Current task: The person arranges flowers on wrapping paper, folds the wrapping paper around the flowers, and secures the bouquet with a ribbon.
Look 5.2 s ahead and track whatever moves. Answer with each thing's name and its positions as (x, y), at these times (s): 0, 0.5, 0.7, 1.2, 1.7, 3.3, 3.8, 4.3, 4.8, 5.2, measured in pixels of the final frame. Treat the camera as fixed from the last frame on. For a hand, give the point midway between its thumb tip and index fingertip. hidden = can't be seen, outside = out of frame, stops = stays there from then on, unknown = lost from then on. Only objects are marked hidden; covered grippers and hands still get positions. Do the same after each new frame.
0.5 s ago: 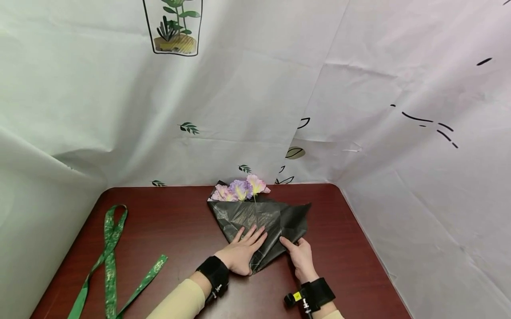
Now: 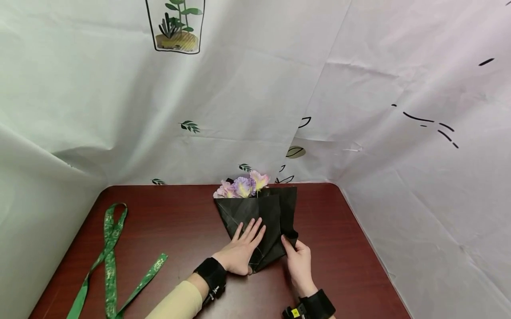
flower bouquet in black wrapping paper: (255, 218) (252, 219) (252, 218) (251, 219) (246, 218) (243, 219) (237, 221) stops
right hand: (283, 239) (277, 239) (278, 238) (276, 242) (263, 249) (254, 264) (249, 265) stops

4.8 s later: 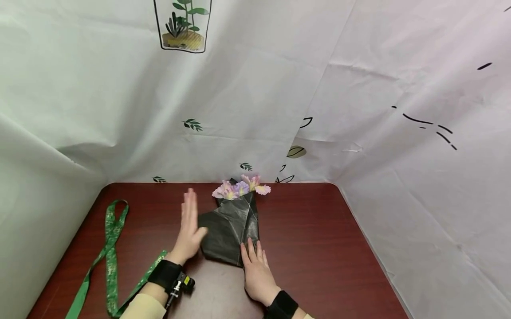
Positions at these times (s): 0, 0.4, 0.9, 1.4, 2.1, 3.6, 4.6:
right hand: (245, 261) (249, 260) (241, 217) (247, 211) (250, 208) (256, 245) (263, 211)

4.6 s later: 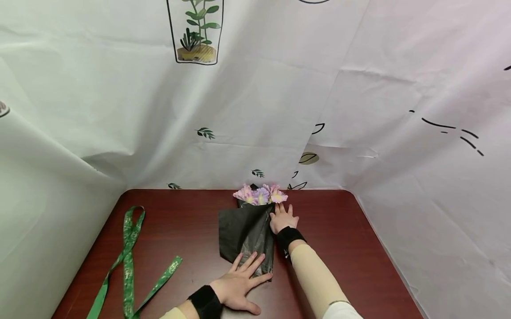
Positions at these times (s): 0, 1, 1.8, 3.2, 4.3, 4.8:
right hand: (275, 218) (271, 265) (276, 216) (263, 262) (261, 268) (263, 270)

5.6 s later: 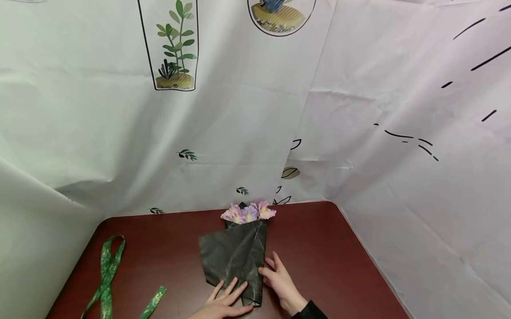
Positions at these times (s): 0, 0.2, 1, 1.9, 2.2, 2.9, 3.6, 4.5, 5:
flower bouquet in black wrapping paper: (240, 249) (238, 247) (247, 251) (330, 241) (327, 242) (332, 244) stops
green patterned ribbon: (106, 285) (106, 285) (106, 285) (106, 285) (106, 285) (106, 285) (106, 285) (183, 285) (230, 285)
left hand: outside (245, 315) (222, 290) (225, 292) (225, 294) (226, 292) (172, 277) unknown
right hand: (267, 263) (257, 269) (259, 279) (350, 270) (349, 270) (366, 260) (370, 256) (352, 259) (241, 281)

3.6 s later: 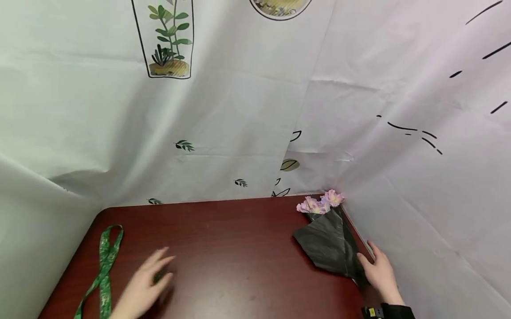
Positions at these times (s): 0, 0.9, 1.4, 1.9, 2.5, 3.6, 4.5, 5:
green patterned ribbon: (105, 276) (182, 277) (227, 277) (233, 279) (228, 269) (232, 273) (244, 283) (243, 291)
right hand: (368, 248) (350, 251) (238, 272) (237, 288) (256, 277) (277, 269) (328, 305) (345, 301)

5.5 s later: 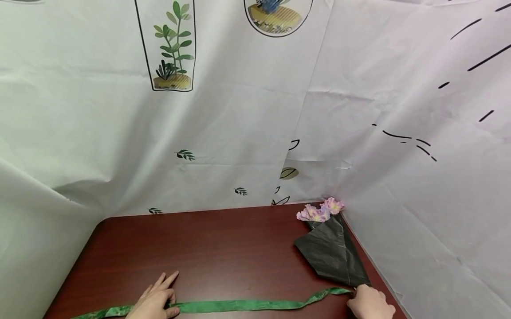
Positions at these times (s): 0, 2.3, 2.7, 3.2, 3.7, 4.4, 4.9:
green patterned ribbon: (244, 305) (227, 297) stops
right hand: (356, 308) (300, 267) (359, 254) (359, 263) unknown

